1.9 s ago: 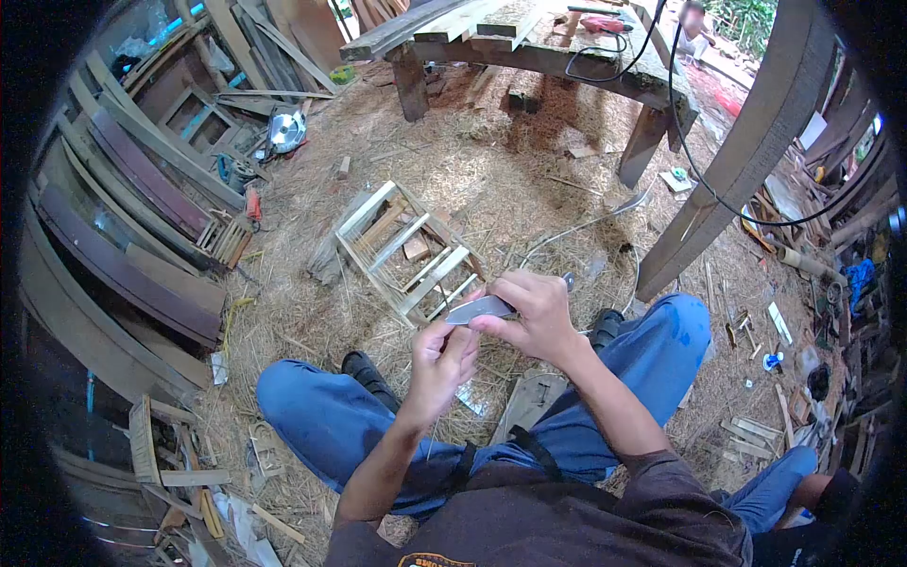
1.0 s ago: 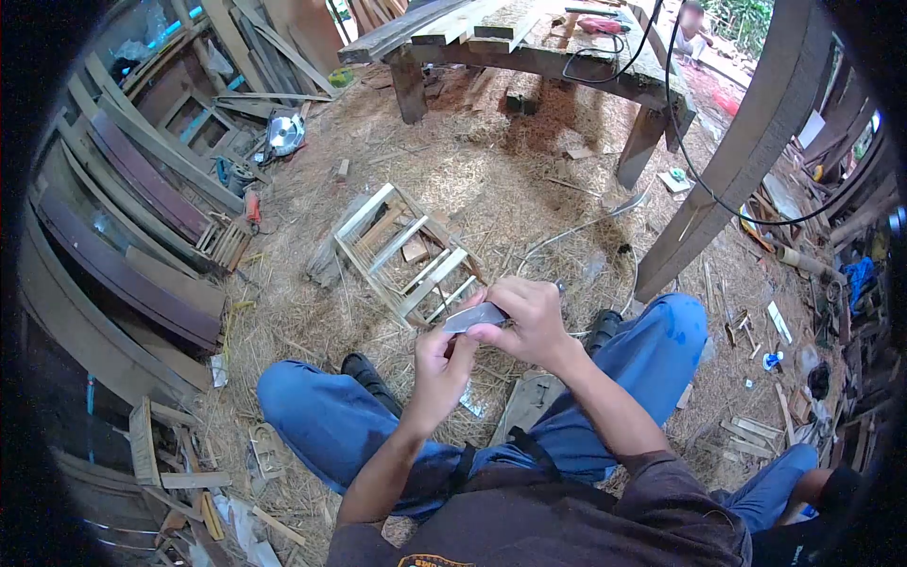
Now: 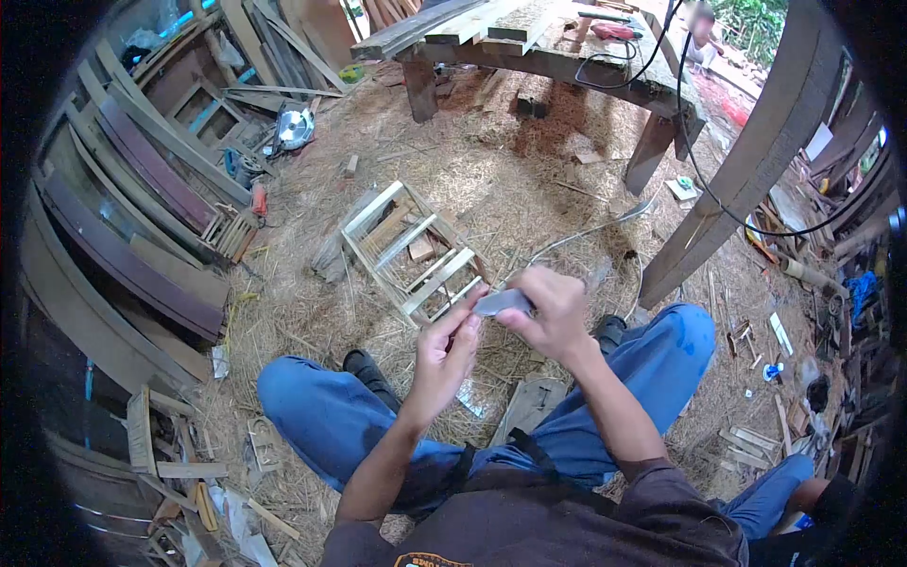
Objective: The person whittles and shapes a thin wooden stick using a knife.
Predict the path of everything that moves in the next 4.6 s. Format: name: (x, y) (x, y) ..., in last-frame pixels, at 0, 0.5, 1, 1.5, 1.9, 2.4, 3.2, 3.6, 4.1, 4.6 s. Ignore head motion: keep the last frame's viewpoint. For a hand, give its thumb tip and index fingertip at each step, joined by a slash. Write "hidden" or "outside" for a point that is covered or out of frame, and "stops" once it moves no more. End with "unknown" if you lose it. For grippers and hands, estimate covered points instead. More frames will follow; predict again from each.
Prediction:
small knife with dark handle: (514, 299) (529, 290) (519, 309) (534, 265) (507, 303) (528, 266) (532, 274) (505, 291) (499, 309) (520, 282)
thin wooden stick: (468, 318) (488, 328) (478, 343) (463, 327) (463, 355) (461, 354) (443, 321) (466, 309) (459, 344) (470, 313)
left hand: (475, 319)/(486, 296) (491, 331)/(499, 326) (485, 332)/(488, 346) (462, 320)/(476, 288) (475, 326)/(490, 321) (471, 308)/(479, 277) (442, 299)/(453, 278) (468, 302)/(480, 282) (477, 335)/(480, 323) (470, 314)/(490, 308)
right hand: (489, 314)/(517, 296) (499, 310)/(530, 291) (492, 333)/(526, 306) (513, 273)/(538, 270) (478, 328)/(509, 299) (505, 277)/(540, 266) (513, 280)/(543, 279) (485, 307)/(512, 286) (472, 335)/(512, 307) (504, 285)/(538, 272)

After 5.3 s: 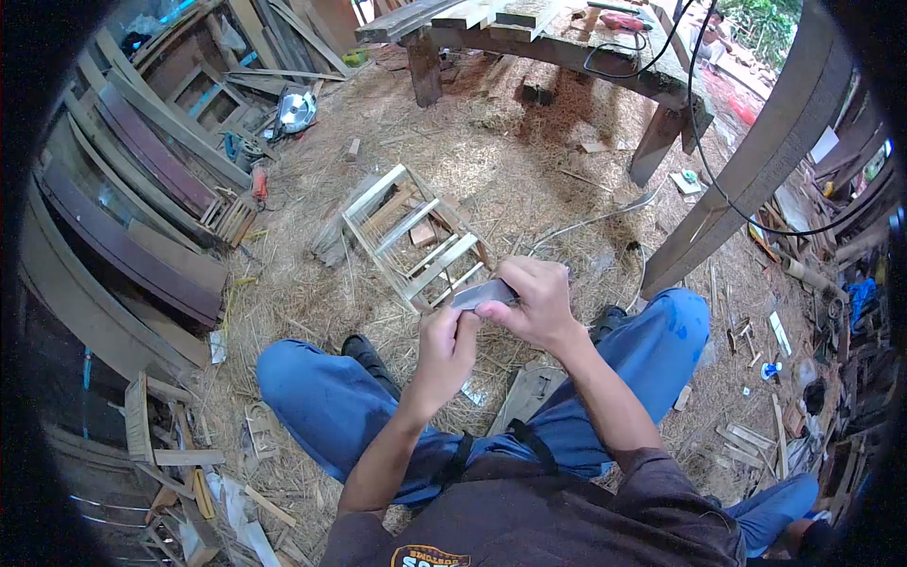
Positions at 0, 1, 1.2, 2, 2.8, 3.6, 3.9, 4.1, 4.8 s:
left hand: (471, 310)/(478, 304) (468, 301)/(471, 286) (475, 311)/(479, 299) (471, 318)/(472, 298) (475, 314)/(474, 293) (464, 306)/(471, 295) (472, 318)/(479, 299) stops
right hand: (469, 316)/(503, 287) (473, 311)/(506, 288) (472, 315)/(500, 289) (468, 328)/(501, 299) (480, 322)/(511, 299) (485, 308)/(515, 284) (469, 332)/(507, 302) (479, 313)/(520, 285) (466, 325)/(502, 302)

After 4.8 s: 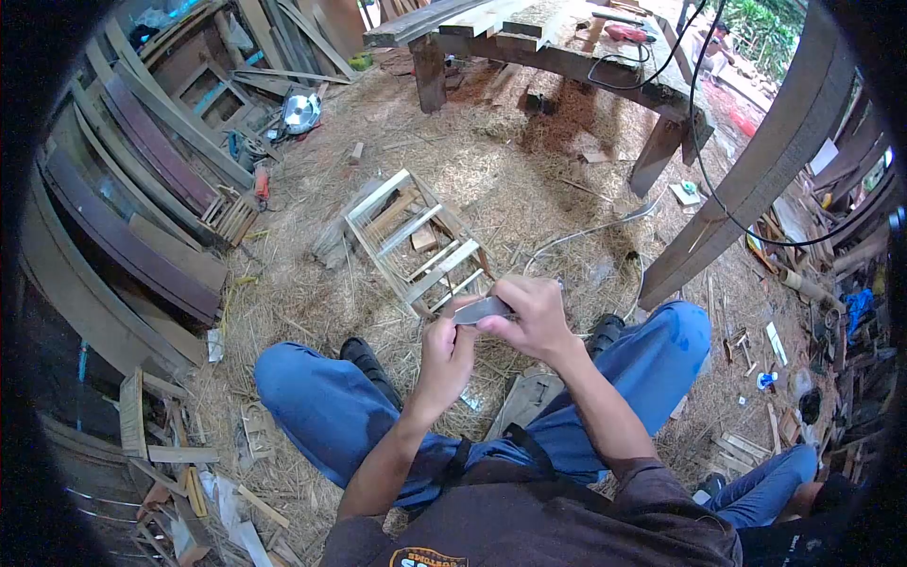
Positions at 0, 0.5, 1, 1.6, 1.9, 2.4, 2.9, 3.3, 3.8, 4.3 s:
small knife with dark handle: (493, 306) (550, 227) (517, 293) (540, 244) (536, 275) (586, 248) (497, 283) (514, 261) (546, 237) (528, 255)
thin wooden stick: (458, 330) (497, 307) (471, 303) (493, 316) (491, 299) (490, 296) (484, 295) (497, 265) (504, 282) (496, 293)
left hand: (475, 313)/(482, 305) (492, 321)/(502, 326) (471, 311)/(478, 302) (486, 323)/(493, 314) (482, 313)/(485, 307) (475, 311)/(478, 296) (473, 311)/(476, 298) (469, 304)/(471, 290) (482, 310)/(485, 298) (479, 311)/(483, 304)
right hand: (470, 328)/(505, 307) (538, 229)/(560, 242) (493, 311)/(525, 290) (526, 252)/(555, 258) (515, 277)/(517, 275) (569, 248)/(576, 235) (518, 284)/(516, 279) (527, 264)/(529, 270) (550, 247)/(551, 258) (532, 264)/(536, 274)

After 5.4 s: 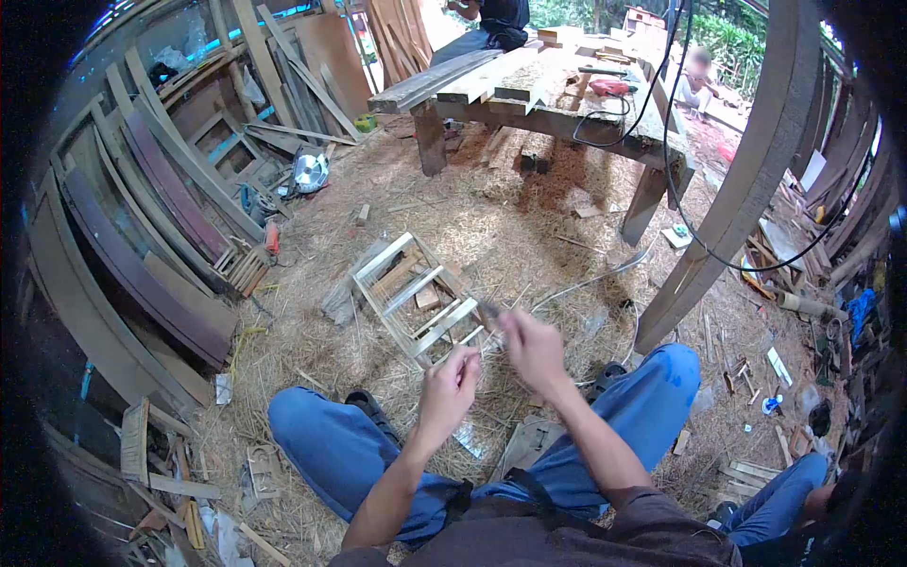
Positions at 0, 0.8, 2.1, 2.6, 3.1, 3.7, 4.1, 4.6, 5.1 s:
small knife with dark handle: (492, 313) (506, 300) (532, 289) (511, 298) (500, 316) (507, 310) (538, 282) (503, 314) (500, 323)
right hand: (506, 317)/(512, 325) (507, 309)/(514, 317) (532, 297)/(529, 308) (516, 307)/(516, 320) (514, 319)/(514, 333) (519, 313)/(518, 326) (528, 300)/(525, 310) (507, 319)/(511, 329) (503, 330)/(507, 337)

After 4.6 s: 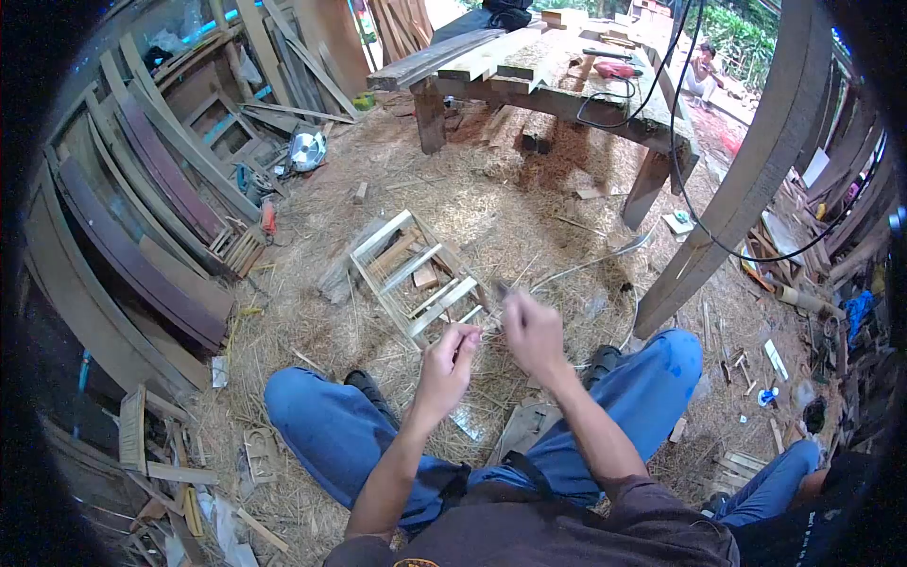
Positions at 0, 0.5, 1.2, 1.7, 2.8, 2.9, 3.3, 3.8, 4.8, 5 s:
small knife with dark handle: (505, 293) (501, 302) (499, 297) (521, 282) (524, 264) (509, 280) (494, 293) (447, 303) (331, 283) (289, 300)
thin wooden stick: (496, 305) (495, 304) (481, 322) (488, 315) (489, 312) (487, 313) (475, 322) (422, 335) (335, 326) (297, 334)
left hand: (474, 337)/(476, 335) (476, 336)/(479, 336) (471, 335)/(474, 334) (475, 335)/(477, 330) (472, 337)/(472, 335) (471, 337)/(471, 336) (461, 341)/(460, 342) (413, 354)/(417, 351) (333, 333)/(338, 326) (294, 343)/(297, 336)
right hand: (509, 299)/(513, 309) (505, 310)/(508, 318) (507, 299)/(508, 311) (521, 294)/(519, 305) (523, 273)/(522, 286) (509, 292)/(510, 304) (495, 300)/(496, 306) (449, 312)/(454, 324) (337, 284)/(348, 295) (294, 305)/(309, 312)

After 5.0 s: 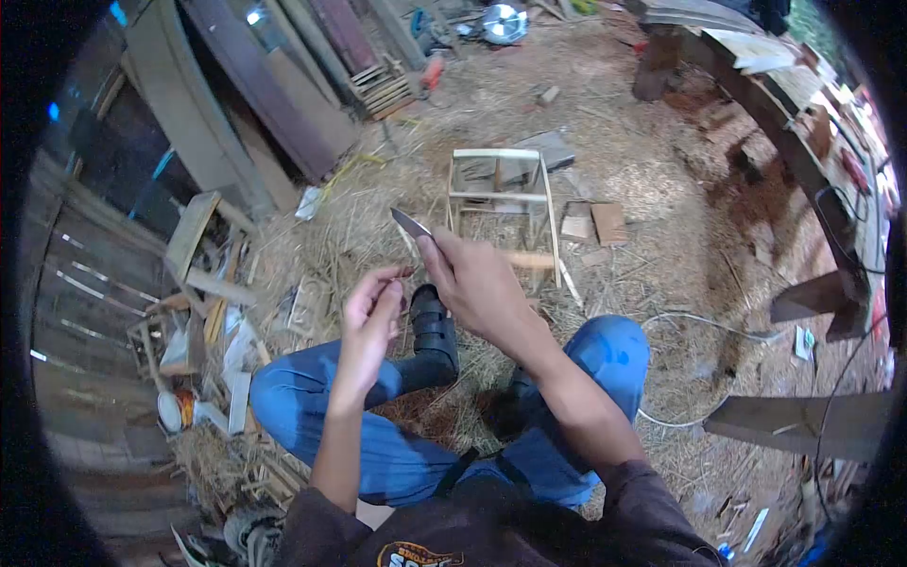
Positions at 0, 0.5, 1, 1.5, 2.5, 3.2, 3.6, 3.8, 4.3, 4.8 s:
small knife with dark handle: (417, 230) (349, 224) (270, 299) (269, 318) (272, 326) (282, 323) (284, 329) (279, 292) (270, 299) (280, 300)
thin wooden stick: (407, 271) (345, 270) (280, 328) (271, 348) (274, 361) (280, 365) (270, 341) (274, 328) (271, 320) (284, 308)
left hand: (398, 284)/(406, 272) (335, 288)/(348, 276) (279, 356)/(285, 340) (270, 366)/(277, 354) (278, 383)/(278, 366) (281, 388)/(284, 370) (274, 365)/(275, 350) (275, 356)/(277, 342) (274, 341)/(273, 327) (284, 334)/(285, 322)
right hand: (421, 244)/(437, 255) (351, 233)/(372, 247) (273, 305)/(295, 314) (268, 325)/(293, 335) (274, 333)/(297, 338) (284, 337)/(304, 346) (287, 328)/(304, 340) (280, 298)/(295, 310) (271, 298)/(282, 304) (280, 293)/(296, 301)

